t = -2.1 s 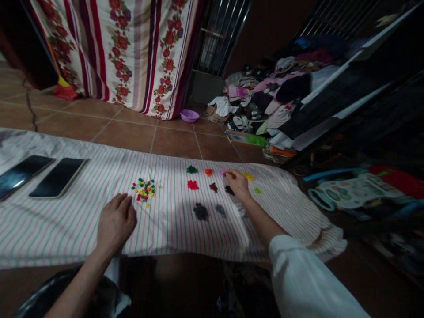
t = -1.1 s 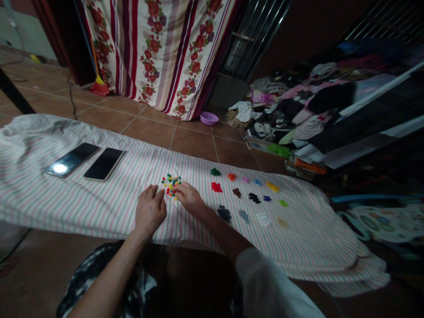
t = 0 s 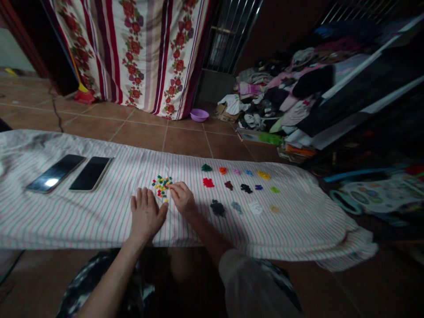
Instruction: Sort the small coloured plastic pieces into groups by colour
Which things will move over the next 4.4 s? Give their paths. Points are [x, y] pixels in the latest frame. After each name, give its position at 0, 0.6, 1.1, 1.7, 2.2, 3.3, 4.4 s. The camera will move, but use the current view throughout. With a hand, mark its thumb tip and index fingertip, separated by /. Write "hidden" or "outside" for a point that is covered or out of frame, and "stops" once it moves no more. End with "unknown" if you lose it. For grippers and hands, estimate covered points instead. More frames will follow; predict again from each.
small red plastic piece: [168, 186] [177, 184] [212, 177] [210, 179] hidden hidden hidden
small red plastic piece: hidden hidden hidden hidden [159, 192] [157, 194] [213, 180]
right hand: [172, 190]/[166, 187] [179, 186]/[174, 182] [214, 177]/[209, 174] [213, 180]/[207, 178] unknown

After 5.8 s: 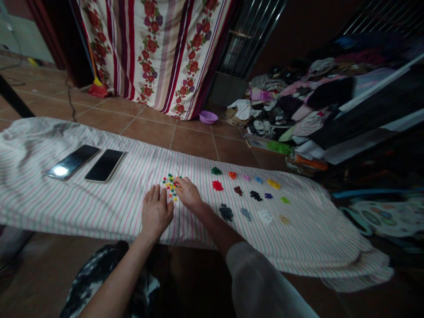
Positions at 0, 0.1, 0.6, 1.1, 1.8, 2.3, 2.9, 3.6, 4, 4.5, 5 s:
small red plastic piece: hidden hidden [176, 186] [175, 185] [217, 179] [221, 183] [214, 189] hidden hidden hidden hidden
right hand: [177, 188]/[172, 183] [177, 188]/[172, 183] [178, 189]/[173, 187] [177, 187]/[174, 186] [219, 182]/[215, 178] [226, 189]/[219, 183] [215, 190]/[216, 183] [221, 187]/[218, 181] [200, 187]/[195, 183] [187, 193]/[179, 182] [190, 193]/[184, 179]

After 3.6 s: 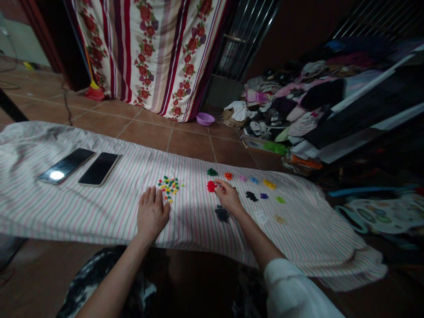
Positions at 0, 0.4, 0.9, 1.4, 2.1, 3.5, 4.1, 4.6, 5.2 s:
pile of mixed coloured plastic pieces: [169, 186] [169, 186] [169, 186] [169, 186] hidden [172, 192] [178, 190] [177, 188] [184, 196]
left hand: [166, 202]/[160, 190] [168, 203]/[159, 190] [172, 204]/[158, 189] [172, 201]/[158, 185] [179, 189]/[182, 186] [161, 179]/[165, 171] [174, 181]/[175, 174] [179, 192]/[176, 180] [189, 204]/[183, 185]
right hand: [217, 188]/[214, 182] [196, 188]/[191, 184] [183, 195]/[175, 184] [186, 195]/[181, 181] [186, 194]/[179, 181] [184, 192]/[177, 182] [187, 195]/[181, 185] [191, 199]/[184, 185] [194, 197]/[189, 186]

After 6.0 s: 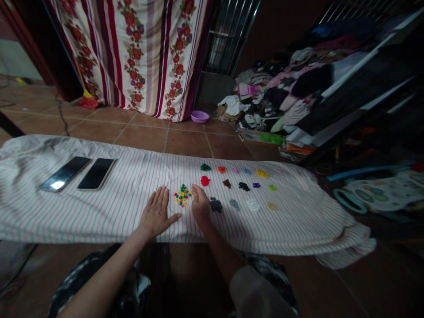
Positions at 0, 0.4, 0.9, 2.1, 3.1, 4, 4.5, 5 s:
left hand: [179, 216]/[168, 191] [181, 223]/[179, 200] [173, 223]/[168, 202] [177, 210]/[172, 191] [179, 209]/[176, 193] stops
right hand: [195, 196]/[190, 186] [195, 196]/[191, 187] [196, 197]/[191, 187] [191, 195]/[184, 189] [191, 196]/[185, 193] [183, 197]/[181, 193] stops

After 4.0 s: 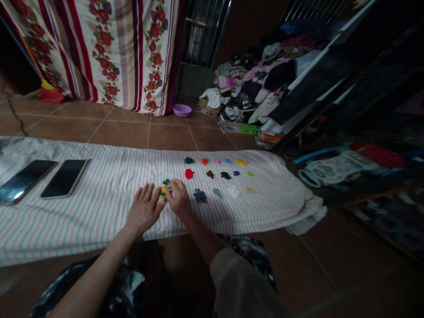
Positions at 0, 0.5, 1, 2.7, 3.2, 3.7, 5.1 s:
small lime green plastic piece: hidden [166, 191] [164, 190] [254, 175] [254, 176] [254, 178] hidden
right hand: [168, 191]/[165, 188] [168, 191]/[165, 189] [167, 191]/[163, 190] [255, 176]/[252, 175] unknown

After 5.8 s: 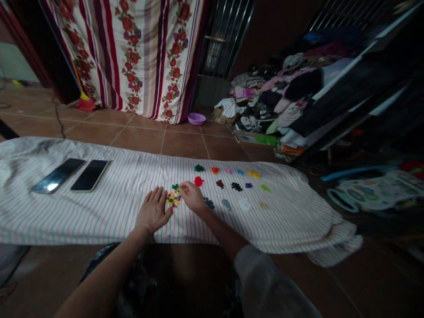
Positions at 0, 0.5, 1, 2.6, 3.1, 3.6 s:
small lime green plastic piece: [180, 187] [207, 185] [264, 190] hidden hidden hidden
right hand: [181, 191]/[178, 189] [208, 189]/[205, 186] [268, 194]/[265, 190] [230, 206]/[222, 206] unknown

